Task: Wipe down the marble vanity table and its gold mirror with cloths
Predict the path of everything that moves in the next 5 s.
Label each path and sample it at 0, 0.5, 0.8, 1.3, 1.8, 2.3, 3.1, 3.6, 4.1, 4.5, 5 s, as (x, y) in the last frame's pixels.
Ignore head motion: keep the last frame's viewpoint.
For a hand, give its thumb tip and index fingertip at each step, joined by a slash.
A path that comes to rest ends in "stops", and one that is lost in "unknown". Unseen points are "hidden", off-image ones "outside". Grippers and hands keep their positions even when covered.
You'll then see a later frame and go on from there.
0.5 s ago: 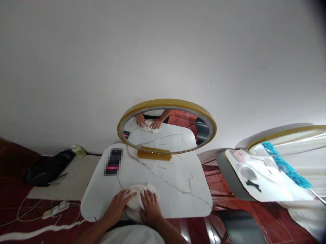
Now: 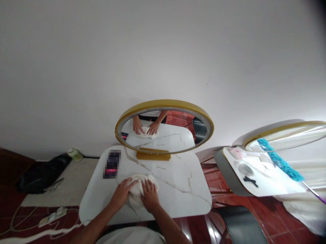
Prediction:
white cloth: (137, 188) (139, 171) (139, 173) (137, 205) (137, 187) (139, 172) (139, 201) (141, 173) (140, 197) (142, 198) (163, 201)
left hand: (126, 191)/(137, 181) (130, 174)/(138, 165) (129, 176)/(137, 167) (121, 212)/(135, 196) (125, 191)/(136, 179) (130, 174)/(137, 165) (125, 207)/(136, 193) (131, 176)/(138, 166) (129, 202)/(136, 188) (132, 204)/(139, 190) (151, 206)/(158, 191)
right hand: (141, 196)/(142, 182) (145, 175)/(143, 165) (145, 177)/(143, 166) (140, 212)/(141, 194) (142, 193)/(142, 179) (145, 176)/(143, 165) (144, 209)/(143, 192) (147, 176)/(146, 166) (146, 204)/(145, 189) (148, 208)/(147, 191) (170, 210)/(166, 194)

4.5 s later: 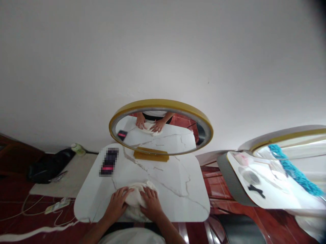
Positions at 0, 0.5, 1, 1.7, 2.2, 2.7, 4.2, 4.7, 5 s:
white cloth: (135, 199) (157, 203) (160, 185) (160, 188) (161, 193) (161, 176) (171, 196) (185, 206) (185, 184)
left hand: (124, 203)/(133, 189) (143, 208)/(152, 193) (150, 191)/(157, 179) (151, 196)/(157, 182) (152, 200)/(159, 186) (152, 180)/(158, 169) (162, 203)/(167, 188) (176, 211)/(181, 196) (176, 187)/(180, 176)
right hand: (140, 209)/(140, 191) (163, 214)/(160, 196) (166, 194)/(164, 180) (166, 198)/(164, 183) (168, 200)/(165, 186) (167, 181)/(164, 169) (178, 204)/(174, 188) (192, 215)/(188, 197) (190, 191)/(187, 178)

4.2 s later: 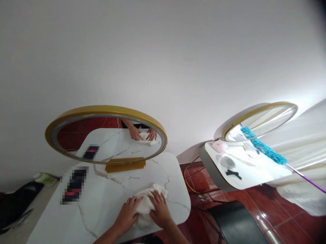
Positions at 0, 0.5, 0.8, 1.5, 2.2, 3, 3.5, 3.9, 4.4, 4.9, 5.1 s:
white cloth: (146, 205) (162, 211) (161, 188) (163, 161) (173, 184) (170, 176) (167, 163) (173, 189) (172, 190) (166, 162) (167, 166)
left hand: (136, 216)/(142, 197) (152, 221)/(158, 202) (151, 194)/(157, 180) (156, 164)/(158, 155) (166, 191)/(168, 178) (162, 181)/(166, 170) (160, 168)/(164, 158) (165, 195)/(168, 181) (163, 198)/(168, 183) (160, 165)/(163, 156) (161, 171)/(163, 161)
right hand: (153, 212)/(149, 195) (170, 219)/(165, 201) (167, 193)/(163, 180) (167, 164)/(164, 155) (181, 190)/(175, 176) (177, 179)/(172, 168) (173, 166)/(170, 158) (179, 193)/(175, 180) (179, 196)/(175, 182) (172, 164)/(169, 155) (173, 169)/(170, 160)

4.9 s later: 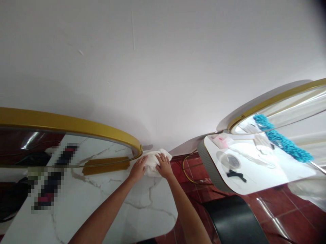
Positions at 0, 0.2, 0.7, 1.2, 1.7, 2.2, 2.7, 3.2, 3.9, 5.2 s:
white cloth: (152, 163) (152, 169) (157, 216) (154, 180) (152, 161) (156, 201) (147, 215) (139, 216) (144, 163) (145, 185)
left hand: (143, 168)/(148, 156) (144, 175)/(149, 163) (143, 229)/(151, 209) (145, 186)/(150, 175) (144, 166)/(149, 156) (146, 210)/(151, 193) (137, 229)/(143, 209) (128, 225)/(134, 207) (136, 166)/(138, 157) (135, 190)/(139, 177)
right hand: (159, 166)/(156, 156) (159, 173)/(157, 162) (163, 226)/(161, 206) (160, 184)/(158, 172) (160, 163)/(157, 154) (165, 207)/(161, 191) (158, 224)/(152, 205) (148, 221)/(143, 204) (149, 165)/(148, 155) (152, 188)/(150, 175)

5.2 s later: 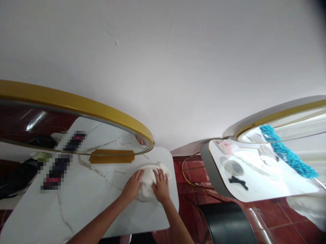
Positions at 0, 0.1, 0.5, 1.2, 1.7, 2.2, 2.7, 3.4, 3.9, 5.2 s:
white cloth: (148, 180) (149, 170) (150, 158) (145, 204) (148, 178) (151, 164) (143, 213) (149, 164) (148, 171) (149, 161)
left hand: (138, 183)/(143, 172) (140, 172)/(144, 162) (143, 160)/(145, 150) (130, 211)/(139, 194) (135, 180)/(145, 170) (139, 169)/(147, 159) (129, 219)/(139, 207) (139, 167)/(145, 157) (137, 175)/(145, 165) (142, 162)/(145, 154)
right hand: (155, 184)/(154, 171) (155, 174)/(155, 162) (154, 160)/(155, 150) (154, 212)/(152, 194) (156, 181)/(154, 169) (157, 169)/(155, 158) (154, 220)/(151, 202) (154, 166)/(154, 156) (154, 174)/(154, 163) (153, 163)/(154, 153)

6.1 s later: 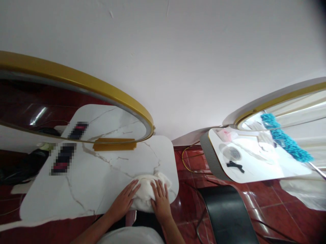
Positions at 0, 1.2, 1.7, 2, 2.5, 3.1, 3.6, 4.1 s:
white cloth: (145, 191) (149, 165) (133, 195) (116, 200) (120, 173) (120, 182) (121, 181) (121, 166)
left hand: (131, 197)/(140, 185) (140, 170)/(145, 159) (119, 201)/(127, 190) (102, 207)/(109, 195) (108, 178)/(116, 166) (105, 188)/(116, 174) (107, 187)/(117, 174) (110, 169)/(117, 158)
right hand: (154, 198)/(152, 183) (155, 168)/(156, 157) (141, 201)/(141, 186) (124, 205)/(124, 190) (124, 177)/(126, 164) (125, 187)/(127, 173) (127, 186)/(126, 173) (126, 168)/(128, 157)

